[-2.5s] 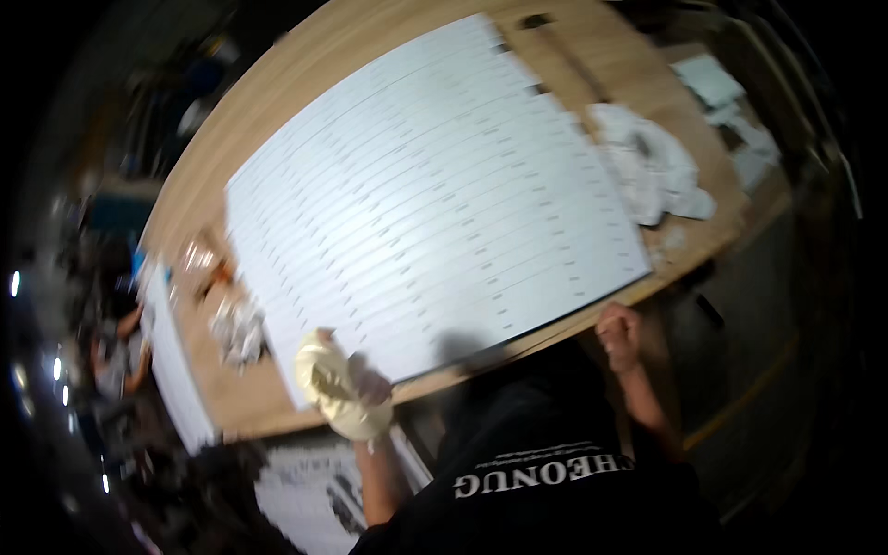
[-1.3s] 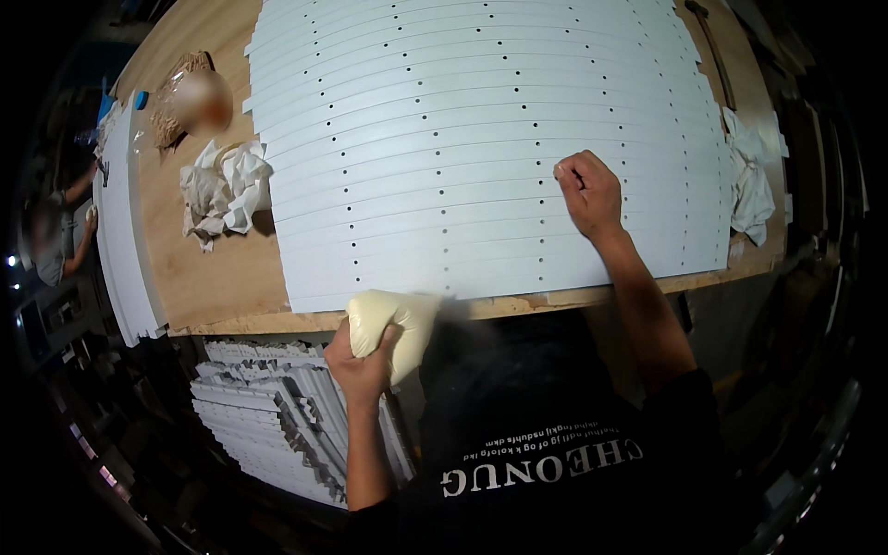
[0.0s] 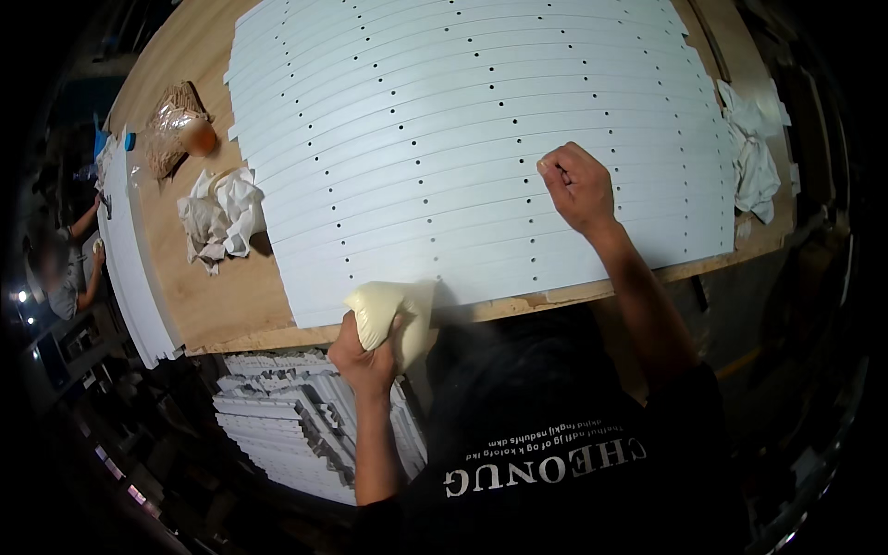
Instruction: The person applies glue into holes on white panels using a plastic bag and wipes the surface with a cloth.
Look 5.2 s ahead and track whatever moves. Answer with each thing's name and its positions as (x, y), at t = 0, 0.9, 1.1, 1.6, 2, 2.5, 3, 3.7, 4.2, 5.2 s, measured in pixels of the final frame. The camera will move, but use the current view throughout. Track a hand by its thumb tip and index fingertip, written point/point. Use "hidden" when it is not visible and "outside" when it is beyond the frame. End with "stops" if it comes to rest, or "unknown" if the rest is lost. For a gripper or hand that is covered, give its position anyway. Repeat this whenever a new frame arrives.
plastic bag of pale yellow glue: (393, 316) (394, 298) (395, 294) (388, 289) (391, 276) (382, 265) (386, 253) (379, 233) (368, 225) (368, 198)
left hand: (394, 314)/(375, 307) (399, 295)/(379, 287) (402, 294)/(381, 285) (390, 284)/(374, 278) (394, 273)/(375, 265) (392, 262)/(367, 256) (395, 250)/(374, 243) (389, 231)/(368, 224) (366, 223)/(351, 214) (377, 195)/(352, 190)

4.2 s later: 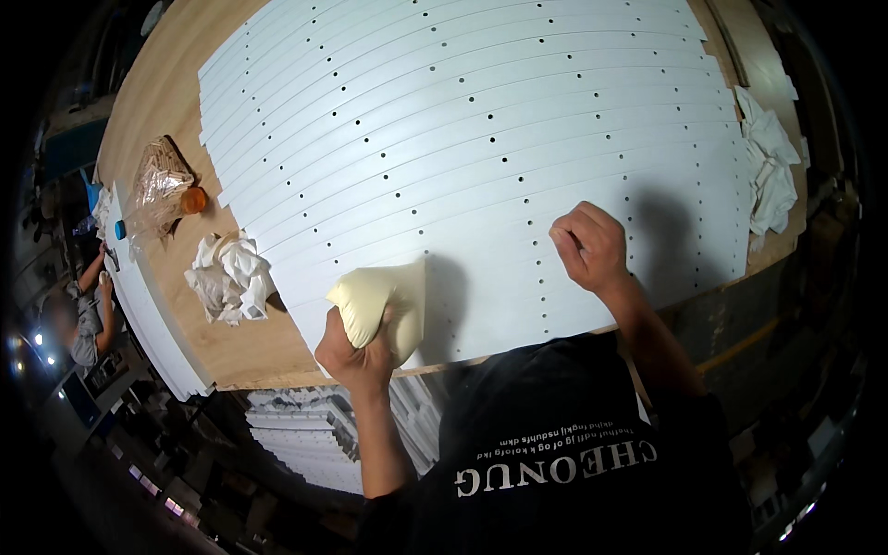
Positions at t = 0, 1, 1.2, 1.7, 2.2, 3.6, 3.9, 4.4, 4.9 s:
plastic bag of pale yellow glue: (380, 305) (376, 280) (379, 276) (367, 262) (360, 250) (340, 218) (333, 205) (335, 198) (320, 186)
left hand: (378, 304)/(361, 296) (384, 277)/(358, 272) (386, 272)/(362, 265) (377, 257)/(347, 254) (363, 244)/(340, 240) (343, 210)/(324, 208) (331, 198)/(312, 195) (337, 191)/(317, 186) (317, 174)/(299, 177)

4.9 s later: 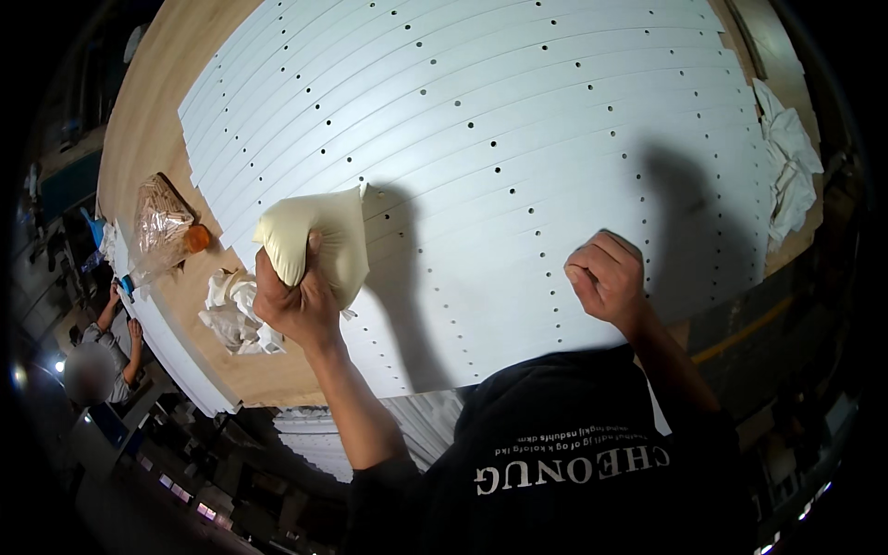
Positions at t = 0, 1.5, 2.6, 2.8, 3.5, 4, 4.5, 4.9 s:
plastic bag of pale yellow glue: (318, 240) (358, 392) (359, 359) (364, 357) (351, 371) (408, 419) (433, 380) (432, 294)
white wiping cloth: (790, 166) (790, 166) (790, 166) (790, 166) (790, 166) (776, 164) (804, 206) (806, 211)
left hand: (312, 228)/(295, 232) (323, 408)/(331, 364) (320, 360)/(341, 335) (324, 357)/(345, 332) (328, 360)/(333, 349) (376, 417)/(368, 383) (394, 383)/(412, 338) (379, 300)/(415, 261)
right hand: (573, 265)/(579, 269) (543, 257)/(535, 239) (447, 172)/(396, 140) (435, 165)/(379, 132) (664, 157)/(697, 103) (751, 125)/(760, 110) (784, 154)/(823, 146) (606, 166)/(607, 105)

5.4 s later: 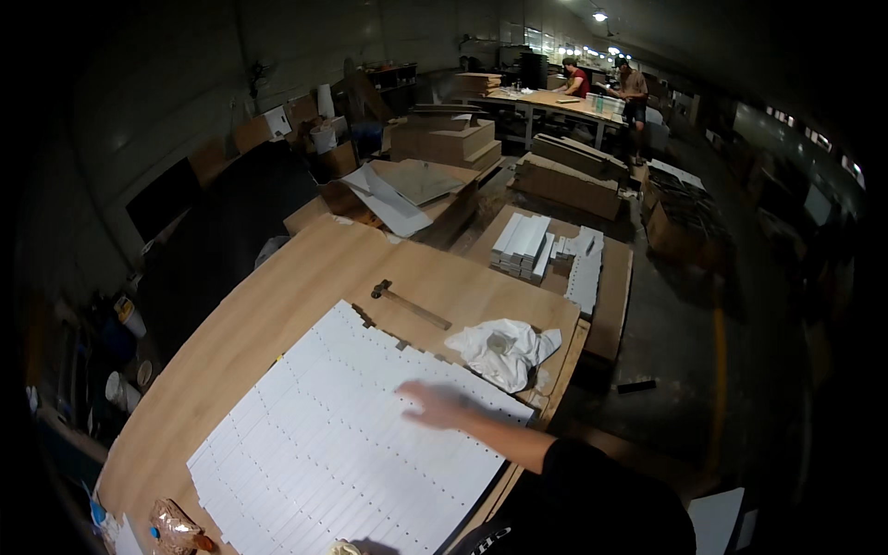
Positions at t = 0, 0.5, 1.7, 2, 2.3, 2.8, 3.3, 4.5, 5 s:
plastic bag of pale yellow glue: (346, 548) hidden hidden hidden hidden outside outside outside outside
left hand: (325, 551)/(340, 538) (341, 552)/(349, 544) outside outside outside outside outside outside outside
right hand: (405, 415)/(400, 392) (515, 369)/(522, 369) (480, 388)/(483, 389) (433, 430)/(429, 425) (404, 456)/(408, 460) (387, 475)/(401, 478) (357, 520)/(369, 521) stops

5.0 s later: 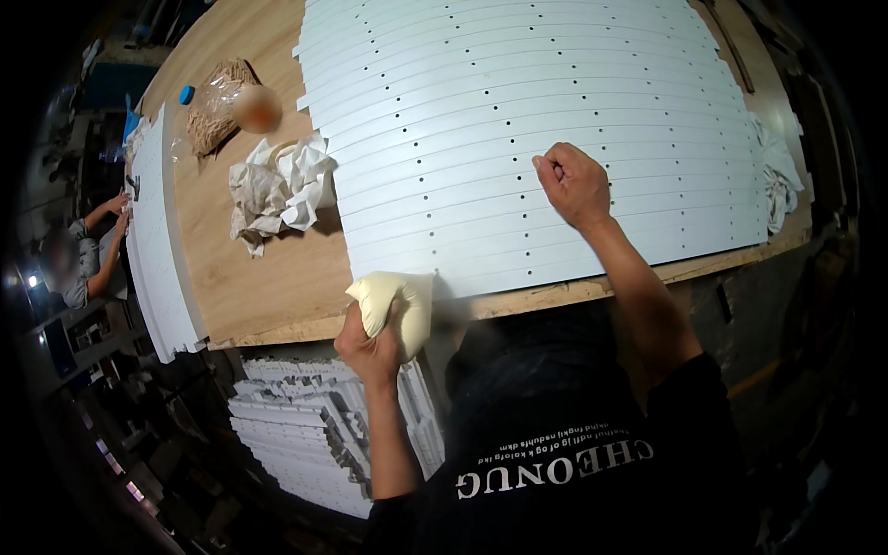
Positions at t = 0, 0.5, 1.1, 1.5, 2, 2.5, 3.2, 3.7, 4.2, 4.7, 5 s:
plastic bag of pale yellow glue: (394, 307) (399, 300) (393, 288) (396, 279) (389, 266) (387, 255) (387, 241) (376, 236) (380, 230) (373, 223) (375, 216)
left hand: (391, 302)/(379, 292) (396, 294)/(386, 284) (391, 282)/(380, 273) (393, 272)/(384, 262) (386, 261)/(376, 253) (385, 249)/(376, 240) (385, 234)/(377, 227) (369, 229)/(358, 223) (377, 227)/(367, 218) (370, 222)/(356, 216) (370, 215)/(361, 208)
right hand: (538, 160)/(554, 171) (538, 160)/(553, 171) (538, 161)/(552, 171) (537, 161)/(553, 172) (537, 162)/(550, 171) (537, 162)/(550, 171) (536, 164)/(549, 173) (541, 168)/(555, 178) (544, 172)/(557, 182) (548, 181)/(561, 187) (549, 182)/(561, 187)

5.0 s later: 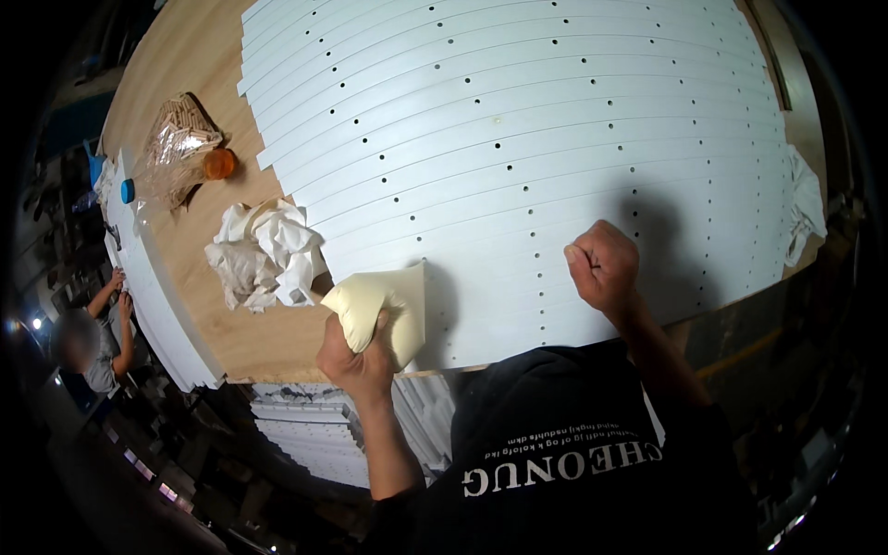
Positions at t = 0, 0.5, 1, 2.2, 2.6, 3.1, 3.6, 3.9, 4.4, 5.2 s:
plastic bag of pale yellow glue: (379, 309) (372, 299) (372, 283) (348, 254) (350, 248) (332, 232) (337, 224) (324, 213) (332, 211) (400, 389)
left hand: (372, 310)/(361, 302) (366, 298)/(350, 292) (371, 281)/(354, 273) (343, 251)/(321, 244) (347, 242)/(327, 235) (328, 227)/(308, 221) (335, 215)/(317, 207) (317, 208)/(300, 202) (338, 210)/(317, 195) (341, 434)/(366, 345)
right hand: (569, 246)/(582, 255) (568, 248)/(582, 257) (569, 248)/(583, 258) (568, 251)/(583, 259) (569, 251)/(582, 259) (569, 252)/(584, 260) (569, 252)/(584, 260) (566, 254)/(581, 263) (581, 250)/(584, 255) (575, 196)/(587, 209)

